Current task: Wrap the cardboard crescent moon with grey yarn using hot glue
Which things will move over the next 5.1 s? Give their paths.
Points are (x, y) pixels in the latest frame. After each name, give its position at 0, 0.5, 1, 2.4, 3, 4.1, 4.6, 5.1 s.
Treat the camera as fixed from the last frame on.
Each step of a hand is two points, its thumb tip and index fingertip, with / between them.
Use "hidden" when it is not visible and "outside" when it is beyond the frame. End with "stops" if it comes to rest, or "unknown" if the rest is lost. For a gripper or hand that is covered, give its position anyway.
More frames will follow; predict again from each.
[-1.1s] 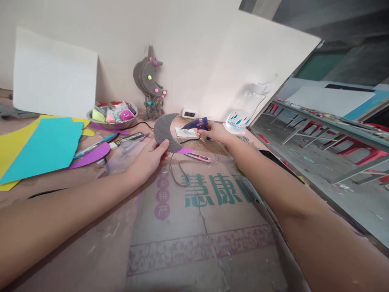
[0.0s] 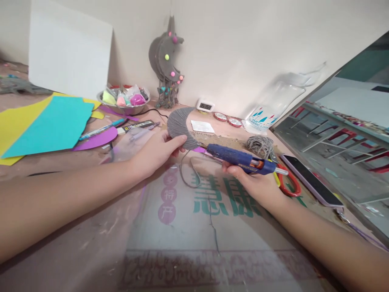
blue hot glue gun: (240, 159) (234, 162) (231, 163) (235, 161) (235, 161) (234, 155) (240, 155) (237, 152)
right hand: (227, 165)/(227, 170) (221, 168)/(226, 168) (218, 169)/(223, 169) (221, 167)/(224, 166) (222, 167)/(226, 166) (225, 161)/(223, 154) (228, 161)/(225, 156) (229, 157)/(228, 155)

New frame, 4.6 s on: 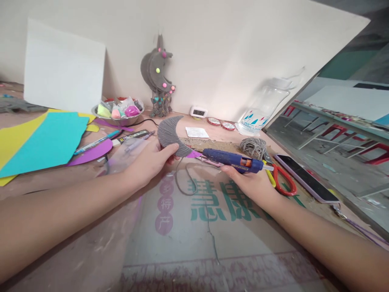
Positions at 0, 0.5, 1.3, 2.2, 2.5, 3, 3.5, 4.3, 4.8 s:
yarn-wrapped crescent moon: (168, 134) (168, 134) (174, 137) (169, 127) (173, 128) (176, 130) (179, 131) (183, 137) (184, 137)
blue hot glue gun: (232, 159) (229, 156) (210, 123) (214, 125) stops
loose grey yarn strand: (182, 190) (182, 190) (183, 189) (186, 174) (202, 158) (220, 139) (211, 145) (207, 160) (207, 160)
left hand: (179, 146)/(176, 154) (181, 145)/(177, 152) (182, 145)/(172, 127) (176, 155)/(182, 136) (187, 160)/(183, 140) (188, 160)/(182, 144) (190, 163)/(185, 147) (194, 164)/(184, 150) (195, 165)/(186, 151)
right hand: (221, 165)/(219, 160) (222, 161)/(221, 159) (208, 129)/(213, 132) (188, 192)/(188, 195) (215, 160)/(211, 163) (249, 128)/(241, 133) (236, 138)/(228, 130) (211, 159)/(211, 163) (214, 155)/(213, 160)

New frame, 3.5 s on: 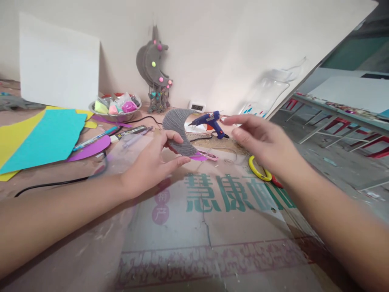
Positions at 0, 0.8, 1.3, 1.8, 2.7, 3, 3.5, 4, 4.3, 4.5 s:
yarn-wrapped crescent moon: (174, 126) (178, 132) (179, 131) (178, 131) (181, 135) (182, 135) (181, 134) (181, 139) stops
loose grey yarn strand: (207, 140) (202, 154) (202, 154) (200, 140) (199, 164) (200, 157) (200, 157) (207, 168) (206, 169) (203, 168)
left hand: (186, 157)/(180, 142) (190, 158)/(180, 145) (190, 159)/(181, 145) (178, 143)/(180, 145) (177, 148)/(182, 151) (176, 148)/(181, 151) (175, 146)/(182, 140) (172, 148)/(180, 144) stops
right hand: (231, 131)/(224, 124) (206, 153)/(207, 158) (209, 149)/(209, 154) (215, 145)/(210, 139) (202, 160)/(203, 163) (204, 155)/(202, 159) (206, 158)/(204, 154) (207, 151)/(200, 147) (216, 154)/(200, 145) (225, 155)/(208, 146)

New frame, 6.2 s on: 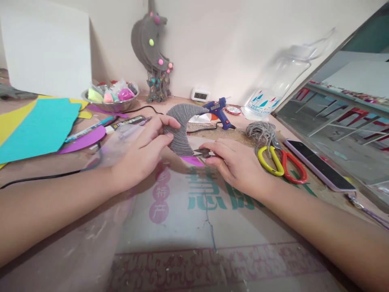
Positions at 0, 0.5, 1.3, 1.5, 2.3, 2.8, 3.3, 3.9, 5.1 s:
yarn-wrapped crescent moon: (177, 125) (180, 126) (184, 123) (188, 124) (195, 132) (222, 120) (193, 125) (207, 131) hidden
small pink thread snips: (205, 153) (203, 158) (207, 142) (201, 145) (211, 134) (204, 136) stops
left hand: (169, 136)/(179, 129) (170, 139)/(181, 131) (192, 142)/(191, 143) (189, 142)/(190, 148) (183, 142)/(189, 154) (183, 140)/(184, 146) (191, 144)/(188, 153) (196, 155)/(189, 163) (194, 155)/(192, 180)
right hand: (207, 159)/(203, 149) (205, 161)/(199, 152) (214, 152)/(204, 132) (212, 155)/(201, 138) (202, 151)/(201, 154) (214, 134)/(230, 143) (204, 144)/(202, 147) (201, 149)/(211, 159) unknown

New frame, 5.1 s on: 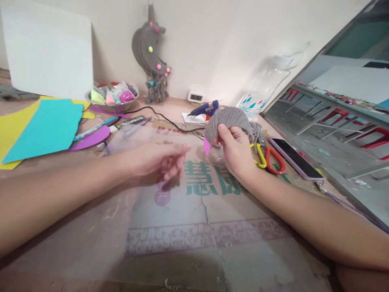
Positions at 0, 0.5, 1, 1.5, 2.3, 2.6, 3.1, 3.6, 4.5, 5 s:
yarn-wrapped crescent moon: hidden (204, 131) (186, 124) (187, 126) (182, 123) (184, 126) (183, 127) (186, 126) (182, 124) (182, 123)
left hand: (191, 151)/(189, 172) (195, 147)/(196, 153) (187, 139)/(187, 145) (188, 140)/(188, 147) (184, 136)/(184, 144) (186, 139)/(186, 147) (187, 141)/(185, 149) (189, 143)/(188, 150) (188, 140)/(190, 147) (189, 141)/(190, 145)

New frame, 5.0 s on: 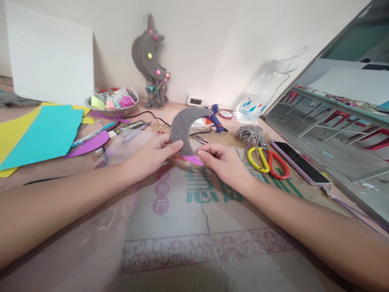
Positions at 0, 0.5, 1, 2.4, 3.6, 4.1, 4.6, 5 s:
yarn-wrapped crescent moon: (181, 126) (177, 119) (170, 131) (166, 122) stops
blue hot glue gun: (212, 114) (212, 114) (212, 114) (220, 109) (214, 157) stops
left hand: (188, 144)/(189, 149) (185, 142)/(177, 150) (185, 140)/(183, 156) (180, 133)/(174, 147) (178, 135)/(171, 151) stops
right hand: (198, 152)/(198, 157) (196, 156)/(199, 161) (195, 163)/(195, 163) (215, 118)/(213, 119) (205, 166)/(213, 164) (205, 166)/(213, 165) (205, 166)/(210, 158) (206, 163)/(211, 161)

